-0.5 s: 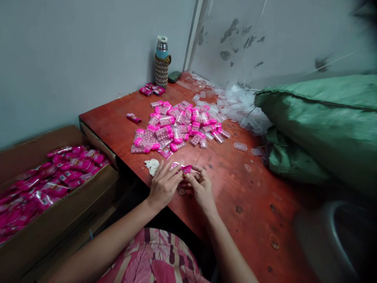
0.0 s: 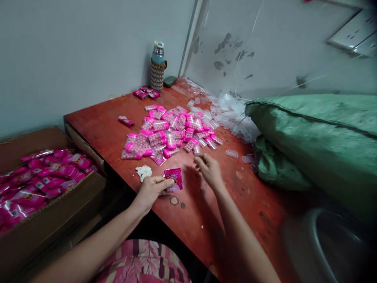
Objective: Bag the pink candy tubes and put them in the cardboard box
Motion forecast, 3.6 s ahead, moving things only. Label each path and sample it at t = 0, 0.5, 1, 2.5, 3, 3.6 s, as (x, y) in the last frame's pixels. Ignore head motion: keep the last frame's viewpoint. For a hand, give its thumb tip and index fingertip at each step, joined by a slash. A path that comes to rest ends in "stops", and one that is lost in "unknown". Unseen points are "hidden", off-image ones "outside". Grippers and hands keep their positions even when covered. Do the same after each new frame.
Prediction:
pink foil candy pouch: (173, 178) (164, 170) (166, 168) (177, 172) (177, 172) (170, 176)
clear candy tube with pink cap: hidden hidden (182, 182) (178, 185) (178, 183) (172, 182)
left hand: (175, 181)/(174, 186) (165, 169)/(163, 173) (163, 164)/(162, 165) (180, 182)/(180, 190) (178, 180)/(178, 188) (174, 184)/(173, 191)
right hand: (195, 158)/(193, 158) (199, 154)/(202, 151) (183, 189)/(179, 192) (176, 192)/(172, 198) (176, 193)/(172, 197) (172, 195)/(169, 201)

